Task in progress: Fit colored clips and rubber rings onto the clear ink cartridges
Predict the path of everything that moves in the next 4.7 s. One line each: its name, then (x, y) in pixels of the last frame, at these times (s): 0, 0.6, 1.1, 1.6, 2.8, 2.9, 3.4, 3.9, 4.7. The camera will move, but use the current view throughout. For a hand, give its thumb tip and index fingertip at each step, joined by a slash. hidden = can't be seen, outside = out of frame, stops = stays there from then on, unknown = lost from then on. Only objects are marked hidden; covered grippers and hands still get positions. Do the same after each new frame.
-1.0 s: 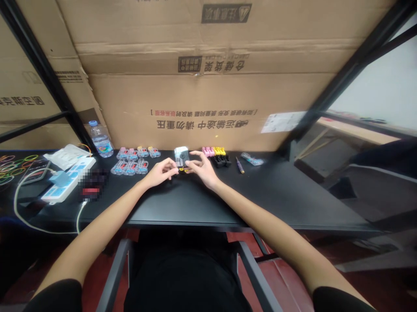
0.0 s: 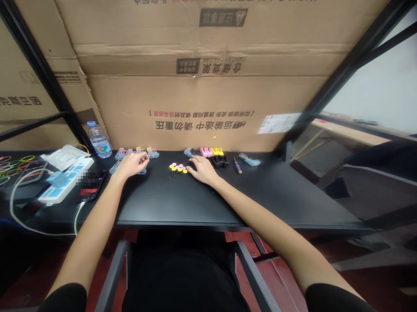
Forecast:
clear ink cartridge: hidden hidden (145, 167) (156, 166) hidden hidden hidden hidden hidden
black plastic clip: (213, 162) (213, 162) (216, 158) (204, 158) (176, 166) (176, 166) (175, 168) (174, 165) (169, 164)
left hand: (147, 162)/(148, 163) (149, 163)/(149, 164) (155, 169)/(156, 169) (163, 170)/(163, 171) (175, 169)/(175, 160) (175, 169)/(175, 160) (175, 172)/(174, 166) (175, 170)/(174, 162) (171, 164)/(171, 158)
right hand: (187, 167)/(187, 162) (190, 166)/(188, 161) (212, 156)/(213, 157) (198, 155)/(198, 159) (178, 171)/(177, 167) (178, 170)/(177, 167) (178, 171)/(178, 166) (178, 169)/(177, 163) (180, 176)/(179, 178)

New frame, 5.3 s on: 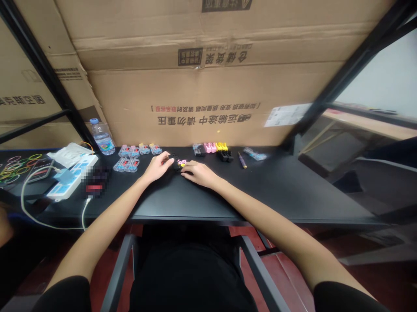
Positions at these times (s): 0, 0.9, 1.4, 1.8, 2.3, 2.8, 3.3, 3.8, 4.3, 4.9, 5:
black plastic clip: (169, 160) (179, 168) (180, 168) (181, 169) (177, 161) (181, 162) (167, 154) (168, 158) (177, 167) stops
black rubber ring: (181, 171) (181, 162) (182, 162) (182, 162) hidden hidden hidden (179, 174) (181, 165) stops
left hand: (174, 159)/(171, 162) (179, 165)/(176, 167) (181, 166)/(178, 168) (181, 168)/(179, 170) (178, 167)/(177, 159) (181, 172)/(183, 154) (173, 160)/(167, 144) (175, 165)/(171, 150) (181, 175)/(183, 159) stops
right hand: (183, 174)/(180, 175) (183, 165)/(182, 162) (183, 165)/(183, 163) (182, 166)/(185, 162) (187, 157)/(186, 160) (184, 162)/(186, 166) (182, 169)/(179, 165) (180, 177)/(177, 177) (181, 169)/(181, 169) (182, 169)/(183, 166) (181, 169)/(182, 165)

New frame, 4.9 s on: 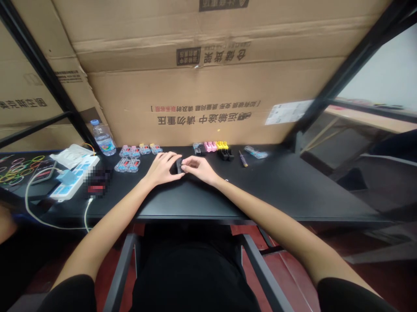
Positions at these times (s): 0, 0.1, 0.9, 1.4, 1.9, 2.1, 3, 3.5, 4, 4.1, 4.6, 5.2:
clear ink cartridge: hidden hidden hidden hidden hidden hidden (160, 162) (165, 152) (175, 159) (176, 160) (182, 155) (182, 157)
black plastic clip: (178, 166) (178, 166) (179, 167) (181, 166) (181, 163) (179, 162) (189, 158) (190, 160) (188, 161) (187, 163) (193, 163) (193, 161)
left hand: (183, 173)/(183, 158) (183, 173)/(183, 158) (184, 174)/(183, 159) (184, 175)/(184, 160) (184, 172)/(183, 153) (181, 171)/(181, 153) (167, 165)/(159, 157) (171, 159)/(168, 158) (179, 165)/(179, 164) (180, 166)/(179, 164) (184, 163)/(183, 158) (185, 164)/(184, 162)
right hand: (182, 168)/(183, 165) (182, 169)/(183, 164) (182, 166)/(184, 166) (185, 160)/(184, 161) (185, 160)/(182, 165) (185, 161)/(183, 161) (185, 161)/(185, 159) (185, 160)/(188, 158) (185, 162)/(192, 161) (186, 162)/(192, 161) (189, 161)/(194, 162) (189, 159)/(198, 165)

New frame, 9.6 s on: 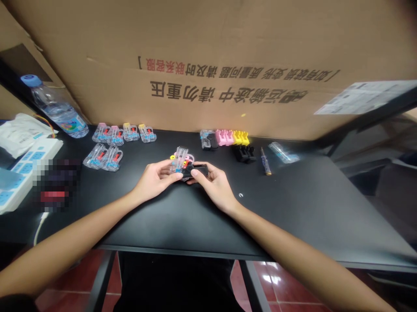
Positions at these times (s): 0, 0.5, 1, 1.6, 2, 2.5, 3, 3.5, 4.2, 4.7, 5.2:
clear ink cartridge: (182, 161) (186, 162) (180, 157) (179, 157) (177, 159) (177, 158) (191, 142) (185, 137) (184, 137) (187, 136) (189, 137)
black plastic clip: (196, 172) (200, 163) (190, 165) (189, 162) (186, 166) (185, 166) (198, 147) (193, 140) (191, 139) (196, 138) (195, 140)
black plastic clip: (241, 153) (241, 153) (241, 153) (241, 153) (241, 153) (241, 153) (241, 153) (241, 153) (241, 153) (241, 153) (247, 147)
clear ink cartridge: (113, 159) (113, 159) (113, 159) (113, 159) (113, 159) (113, 159) (113, 159) (113, 159) (122, 159) (129, 159) (145, 160)
clear ink cartridge: (96, 156) (96, 156) (96, 156) (96, 156) (96, 156) (96, 156) (96, 156) (96, 156) (90, 157) (111, 159) (127, 153)
left hand: (184, 176)/(183, 165) (178, 164)/(181, 161) (182, 173)/(181, 165) (181, 171)/(178, 159) (185, 177)/(179, 151) (181, 170)/(170, 144) (173, 167)/(173, 153) (158, 157)/(153, 140) (138, 154)/(123, 138) (151, 164)/(139, 154) (157, 164)/(147, 146)
right hand: (191, 170)/(189, 164) (199, 170)/(194, 162) (197, 168)/(193, 162) (196, 167)/(201, 151) (189, 172)/(197, 154) (193, 168)/(190, 167) (204, 155)/(201, 152) (202, 157)/(196, 152) (189, 162)/(184, 152) (188, 163)/(184, 151) (238, 139)/(237, 140)

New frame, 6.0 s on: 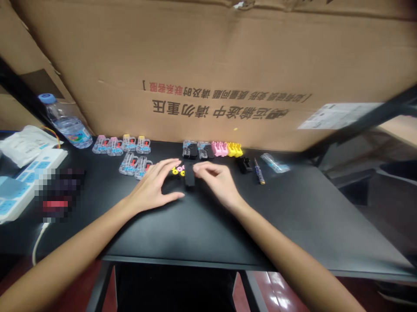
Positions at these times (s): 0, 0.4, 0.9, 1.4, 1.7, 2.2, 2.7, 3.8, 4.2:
black plastic clip: (190, 176) (170, 179) (167, 172) (167, 169) (171, 174) (179, 180) (178, 184) (179, 179) (180, 182)
black rubber ring: hidden hidden hidden (178, 183) (181, 185) (187, 176) (185, 178) hidden hidden
left hand: (181, 190)/(181, 163) (172, 187)/(175, 168) (160, 175)/(172, 167) (174, 184)/(168, 159) (176, 188)/(173, 163) (177, 195)/(183, 169) (173, 193)/(186, 173) (179, 193)/(180, 168) (179, 191)/(181, 176)
right hand: (196, 166)/(195, 171) (184, 180)/(177, 172) (183, 187)/(179, 186) (183, 188)/(178, 187) (184, 185)/(178, 184) (187, 177)/(187, 173) (186, 178)/(184, 176) (184, 185)/(184, 176) (177, 191)/(186, 179)

